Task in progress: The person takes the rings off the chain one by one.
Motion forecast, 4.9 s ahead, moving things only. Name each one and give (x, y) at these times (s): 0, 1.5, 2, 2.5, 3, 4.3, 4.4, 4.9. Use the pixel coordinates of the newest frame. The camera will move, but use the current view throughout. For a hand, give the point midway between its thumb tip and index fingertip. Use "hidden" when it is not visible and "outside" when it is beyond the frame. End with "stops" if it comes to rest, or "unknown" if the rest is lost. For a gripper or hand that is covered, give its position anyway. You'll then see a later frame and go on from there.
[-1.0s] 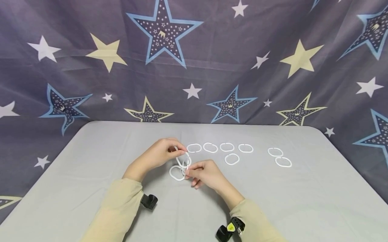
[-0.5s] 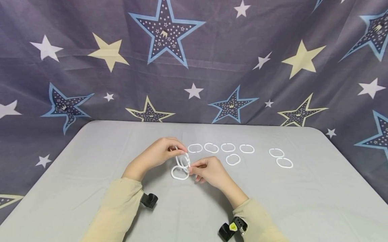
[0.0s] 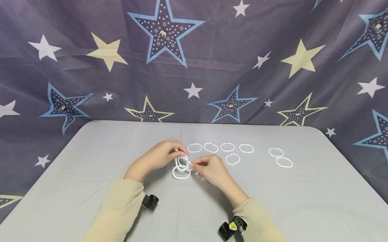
white plastic ring: (181, 160) (183, 152) (178, 147) (179, 147) (179, 150) stops
white plastic ring: (184, 163) (187, 167) (186, 166) (186, 167) (186, 166) (190, 156) stops
white plastic ring: (181, 173) (183, 176) (183, 175) (183, 175) (183, 175) (182, 166) (183, 165) (186, 162)
left hand: (183, 154) (182, 145) (172, 139) (172, 143) (170, 144) (173, 166) (174, 166) (177, 163)
right hand: (187, 166) (190, 167) (189, 167) (189, 167) (189, 167) (193, 158) (194, 156) (196, 151)

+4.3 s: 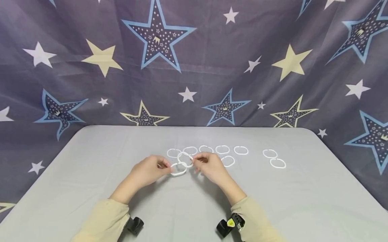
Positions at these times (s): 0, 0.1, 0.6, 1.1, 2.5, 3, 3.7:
white plastic ring: (186, 159) (186, 158) (188, 158) (189, 164) (187, 166) (200, 157) (210, 161)
left hand: (169, 170) (169, 169) (172, 167) (173, 164) (172, 164) (170, 162) (169, 161)
right hand: (189, 161) (190, 159) (191, 154) (188, 156) (184, 157) (201, 150) (210, 157)

